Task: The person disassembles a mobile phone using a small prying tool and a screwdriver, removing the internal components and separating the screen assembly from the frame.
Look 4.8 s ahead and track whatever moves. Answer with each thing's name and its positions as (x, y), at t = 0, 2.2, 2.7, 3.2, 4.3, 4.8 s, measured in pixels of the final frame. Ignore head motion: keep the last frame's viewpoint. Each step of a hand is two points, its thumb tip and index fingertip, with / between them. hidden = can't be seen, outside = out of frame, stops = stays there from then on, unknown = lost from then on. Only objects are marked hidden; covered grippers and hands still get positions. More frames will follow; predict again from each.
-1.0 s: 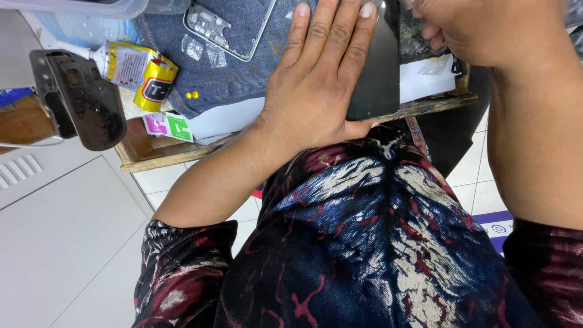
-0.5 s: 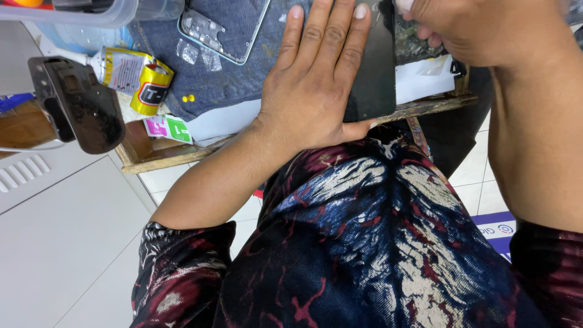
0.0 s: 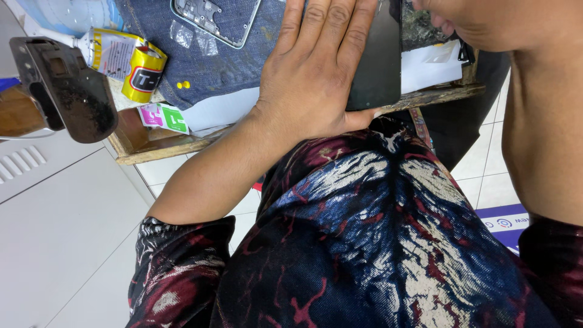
black smartphone: (375, 53) (374, 47) (389, 8) stops
left hand: (370, 115)/outside (368, 110)/outside outside unknown

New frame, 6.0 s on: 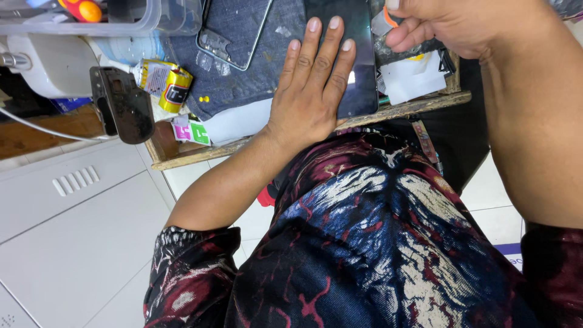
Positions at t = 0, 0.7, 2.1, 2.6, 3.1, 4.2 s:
black smartphone: (351, 55) (359, 63) (364, 63) (365, 62) (367, 58) (386, 12)
orange and black pry tool: (388, 18) (388, 30) (390, 49) (397, 40) (412, 24) (413, 10)
left hand: (338, 81)/(348, 41) (332, 85)/(351, 48) (336, 84)/(350, 45) (338, 83)/(350, 41) (338, 79)/(349, 36) outside
right hand: (393, 5)/(391, 10) (392, 17)/(392, 27) (385, 38)/(384, 48) (387, 48)/(383, 56) (387, 50)/(382, 47) outside

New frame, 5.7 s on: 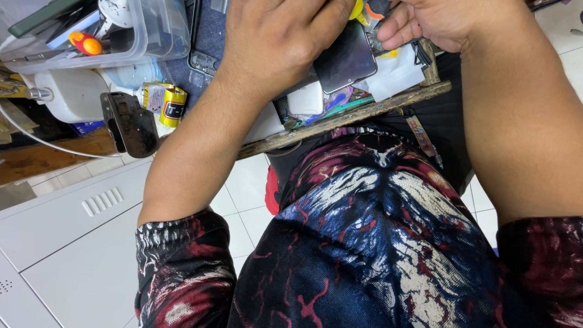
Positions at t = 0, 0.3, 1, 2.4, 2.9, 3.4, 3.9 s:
black smartphone: (343, 53) (343, 53) (343, 53) (364, 68) (364, 72) (360, 74) (359, 76)
orange and black pry tool: (373, 13) (377, 13) (396, 28) (390, 63) (403, 46) (412, 54) (422, 60)
black squeeze bottle with yellow nozzle: (351, 9) (291, 0) (270, 27) (271, 55) stops
left hand: (326, 21)/outside (283, 8)/outside (286, 48)/(218, 11) (343, 76)/(355, 38) (347, 75)/(355, 39) stops
right hand: outside outside/(378, 2) (420, 6)/(411, 8) (384, 46)/(382, 54) (381, 61)/(382, 59) (377, 70)/(379, 71) (382, 76)/(385, 68)

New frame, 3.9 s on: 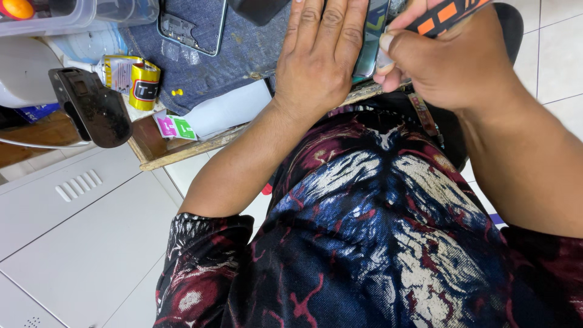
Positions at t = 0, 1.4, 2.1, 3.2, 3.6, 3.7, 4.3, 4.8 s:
black smartphone: (369, 36) (373, 33) (374, 36) (376, 42) (376, 38) (382, 30) (390, 17) (409, 22)
orange and black pry tool: (445, 15) (453, 23) (445, 21) (452, 65) (453, 54) (467, 29) outside outside
left hand: (351, 41)/outside (359, 66)/outside (356, 49)/outside (366, 60)/(370, 2) (365, 52)/outside (369, 59)/outside (385, 31)/outside (378, 38)/outside
right hand: (393, 37)/(398, 26) (398, 40)/(403, 32) (391, 48)/(393, 44) (390, 67)/(396, 66) (392, 59)/(398, 53) (403, 47)/(409, 42) (456, 18)/(459, 21) outside

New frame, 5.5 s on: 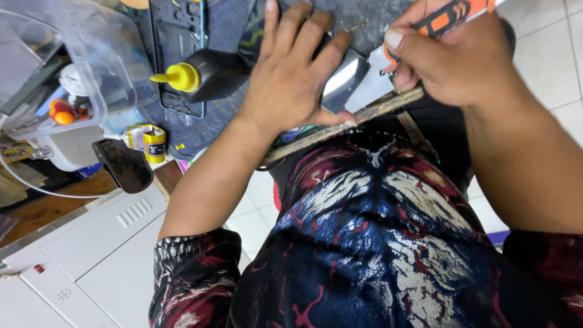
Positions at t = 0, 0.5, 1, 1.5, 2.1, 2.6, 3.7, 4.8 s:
black smartphone: (339, 73) (340, 76) (339, 75) (339, 78) (332, 87) (341, 81) (343, 83) (340, 78)
orange and black pry tool: (444, 20) (385, 48) (380, 48) (376, 51) (376, 33) (373, 49) (404, 21) (429, 38)
left hand: (355, 121)/(343, 34) (345, 124)/(338, 40) (346, 127)/(336, 38) (338, 117)/(335, 49) (337, 117)/(331, 51) (335, 112)/(333, 45) (335, 123)/(336, 51) (338, 113)/(335, 44)
right hand: (391, 34)/(394, 38) (373, 38)/(372, 39) (377, 32)/(382, 35) (365, 32)/(375, 45) (361, 32)/(369, 35) (358, 28)/(368, 36) (375, 36)/(383, 43) (383, 48)/(390, 50)

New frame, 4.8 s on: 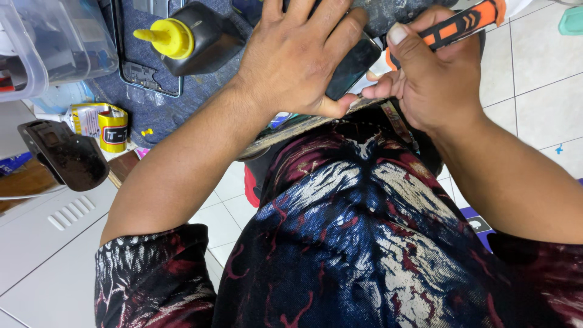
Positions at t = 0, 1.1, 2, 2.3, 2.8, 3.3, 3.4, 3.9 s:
black smartphone: (351, 62) (324, 13) (319, 25) (331, 29) (343, 17) (337, 22) (337, 24) (343, 45)
orange and black pry tool: (451, 29) (427, 104) (409, 133) (412, 120) (435, 94) (415, 110) (408, 102) (440, 64)
left hand: (342, 102)/(351, 22) (345, 80)/(345, 40) (344, 84)/(331, 56) (328, 78)/(329, 44) (330, 39)/(337, 21) (326, 43)/(332, 26) (329, 43)/(335, 26) (327, 43)/(338, 27)
right hand: (400, 33)/(405, 37) (368, 98)/(392, 66) (354, 98)/(360, 86) (360, 88)/(369, 77) (387, 71)/(398, 55) (366, 75)/(382, 64) (362, 70)/(378, 58) (390, 54)/(407, 45)

